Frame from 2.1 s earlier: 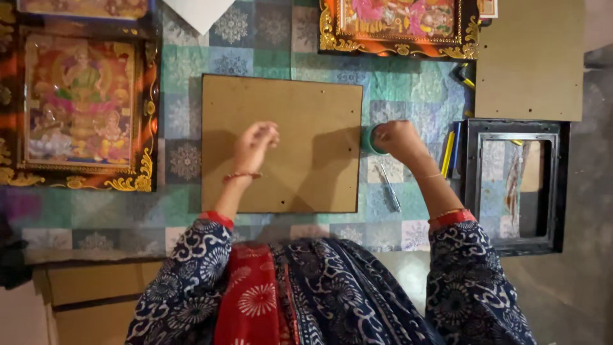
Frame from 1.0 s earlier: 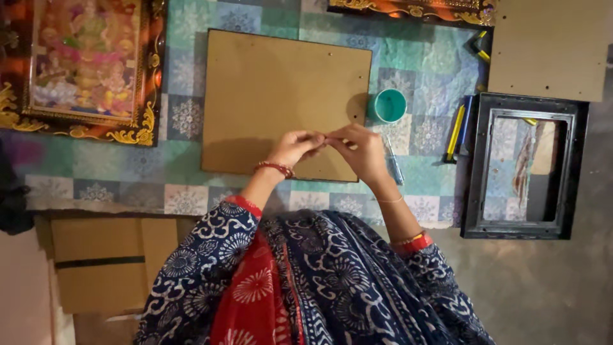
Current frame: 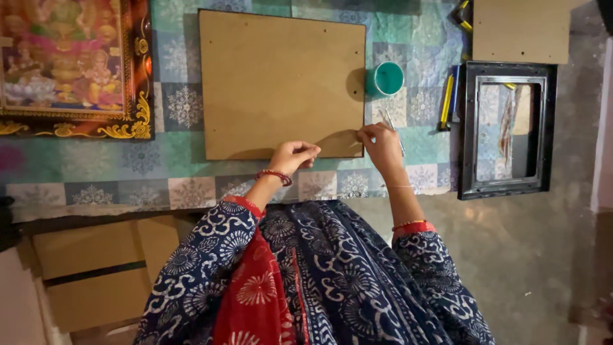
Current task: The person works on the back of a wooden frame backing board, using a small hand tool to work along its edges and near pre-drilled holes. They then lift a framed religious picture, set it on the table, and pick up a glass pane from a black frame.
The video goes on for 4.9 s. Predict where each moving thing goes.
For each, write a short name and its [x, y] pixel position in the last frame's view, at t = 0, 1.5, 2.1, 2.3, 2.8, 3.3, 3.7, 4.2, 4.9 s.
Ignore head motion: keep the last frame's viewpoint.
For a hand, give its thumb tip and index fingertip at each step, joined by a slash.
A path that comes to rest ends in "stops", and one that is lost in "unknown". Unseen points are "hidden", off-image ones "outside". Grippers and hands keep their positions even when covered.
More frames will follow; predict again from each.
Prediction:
left hand: [315, 149]/[316, 152] [304, 150]/[305, 153] [316, 157]/[314, 157] [335, 156]/[330, 154] [329, 154]/[329, 158] [331, 155]/[326, 156] [333, 158]/[329, 153] stops
right hand: [361, 133]/[362, 132] [363, 140]/[364, 140] [367, 137]/[365, 137] [367, 138]/[365, 138] [366, 137]/[366, 136] [366, 137]/[366, 137] [366, 137]/[370, 135] [368, 137]/[371, 136] [372, 139]/[373, 137]

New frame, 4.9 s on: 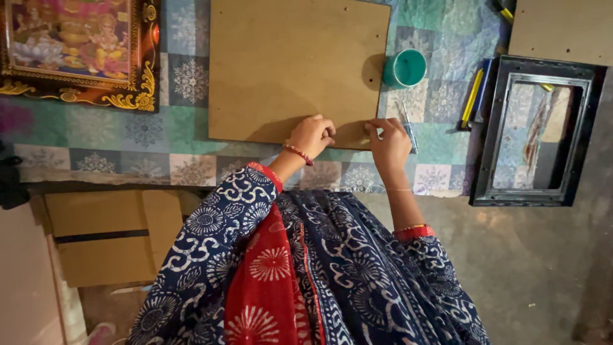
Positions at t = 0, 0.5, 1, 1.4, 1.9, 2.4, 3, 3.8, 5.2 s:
left hand: [332, 141]/[329, 135] [327, 140]/[331, 136] [321, 150]/[332, 136] [375, 80]/[374, 67] [394, 67]/[393, 54] [396, 71]/[399, 56] [396, 66]/[398, 53] [392, 75]/[389, 69] [243, 102]/[254, 104]
right hand: [369, 125]/[371, 123] [373, 131]/[369, 123] [396, 100]/[397, 88] [400, 68]/[398, 64] [403, 79]/[402, 77] [404, 80]/[401, 77] [401, 71]/[404, 70] [399, 70]/[400, 69] [243, 110]/[245, 105]

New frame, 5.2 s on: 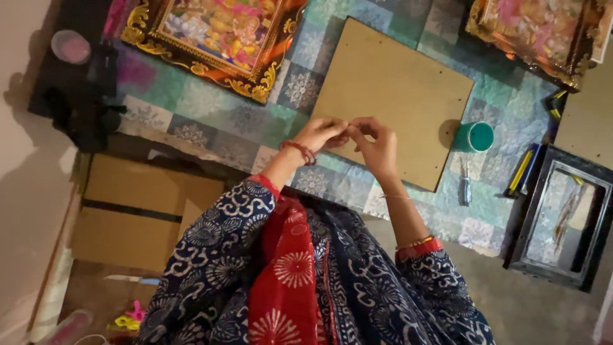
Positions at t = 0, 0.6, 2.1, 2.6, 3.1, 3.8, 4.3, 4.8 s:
left hand: [343, 122]/[349, 128] [325, 130]/[327, 133] [326, 130]/[328, 135] [325, 129]/[327, 134] [320, 124]/[324, 129] [312, 113]/[312, 115] stops
right hand: [351, 128]/[351, 125] [344, 149]/[346, 142] [350, 148]/[353, 144] [347, 146]/[349, 143] [326, 126]/[327, 120] [320, 122]/[324, 120] [318, 118]/[324, 121] [324, 117]/[325, 115]

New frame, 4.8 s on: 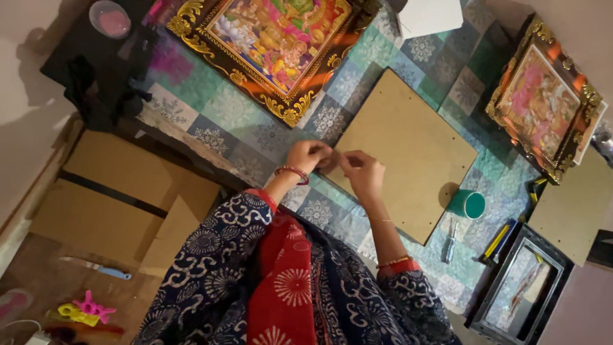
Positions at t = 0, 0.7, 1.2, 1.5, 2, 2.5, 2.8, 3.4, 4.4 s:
left hand: [331, 149]/[330, 149] [340, 139]/[344, 143] [330, 135]/[330, 138] [328, 135]/[329, 136] [338, 138]/[335, 137] [351, 129]/[354, 131] [356, 109]/[356, 109] [349, 122]/[347, 117] [338, 146]/[341, 129]
right hand: [343, 157]/[344, 154] [353, 153]/[349, 146] [340, 159]/[343, 155] [340, 155]/[343, 152] [343, 152]/[345, 145] [365, 130]/[367, 125] [383, 99]/[385, 96] [384, 88]/[382, 87] [451, 220]/[463, 219]

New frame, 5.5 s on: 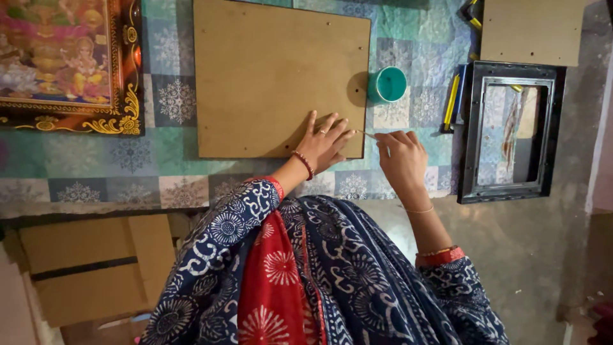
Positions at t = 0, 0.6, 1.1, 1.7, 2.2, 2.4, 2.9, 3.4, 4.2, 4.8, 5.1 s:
small screwdriver with clear blue handle: [381, 138] [379, 135] [379, 135] [375, 133] [373, 133] [373, 133] [370, 132] [368, 131] [371, 134] [425, 130] [425, 130]
left hand: [343, 157]/[352, 131] [343, 159]/[353, 131] [343, 159]/[353, 131] [342, 160]/[351, 132] [341, 159]/[351, 132] [341, 160]/[352, 131] [341, 160]/[353, 132] [341, 159]/[352, 131] [339, 159]/[351, 132] [215, 102]/[193, 84] [214, 93]/[201, 90]
right hand: [380, 143]/[378, 138] [381, 139]/[376, 136] [380, 140]/[375, 134] [378, 135]/[374, 136] [370, 138]/[377, 139] [370, 139]/[376, 135] [375, 139]/[374, 134] [375, 138]/[372, 133] [371, 134]/[379, 134] [370, 115]/[372, 108] [358, 103]/[364, 101]

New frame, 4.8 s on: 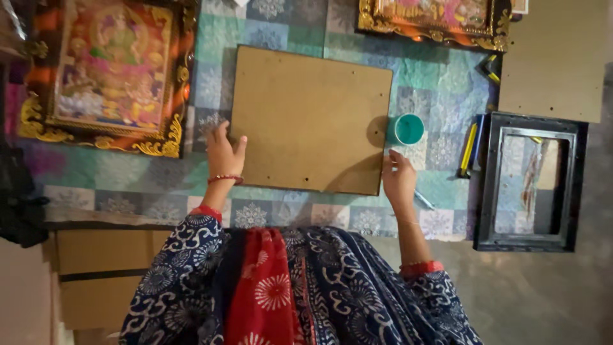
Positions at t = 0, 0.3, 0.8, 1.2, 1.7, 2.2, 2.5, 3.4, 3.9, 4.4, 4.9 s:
red and gold picture frame with brown backing board: [310, 120] [312, 125] [326, 117] [343, 122] [321, 159] [324, 153] [328, 153] [302, 127] [303, 123] [297, 118] [297, 118]
left hand: [245, 137]/[227, 120] [245, 129]/[234, 125] [241, 137]/[238, 123] [229, 124]/[224, 105] [209, 133]/[208, 127] [213, 127]/[209, 125] [218, 126]/[216, 113] [230, 151]/[210, 129] [232, 146]/[215, 125] [288, 161]/[289, 144] [370, 184]/[378, 163]
right hand: [387, 158]/[391, 152] [377, 145]/[383, 144] [409, 156]/[410, 143] [422, 150]/[427, 136] [419, 149]/[434, 144] [431, 141]/[441, 141] [437, 143]/[444, 130] [379, 151]/[379, 148] [378, 143]/[386, 139] [428, 210]/[438, 196] [416, 190]/[415, 182]

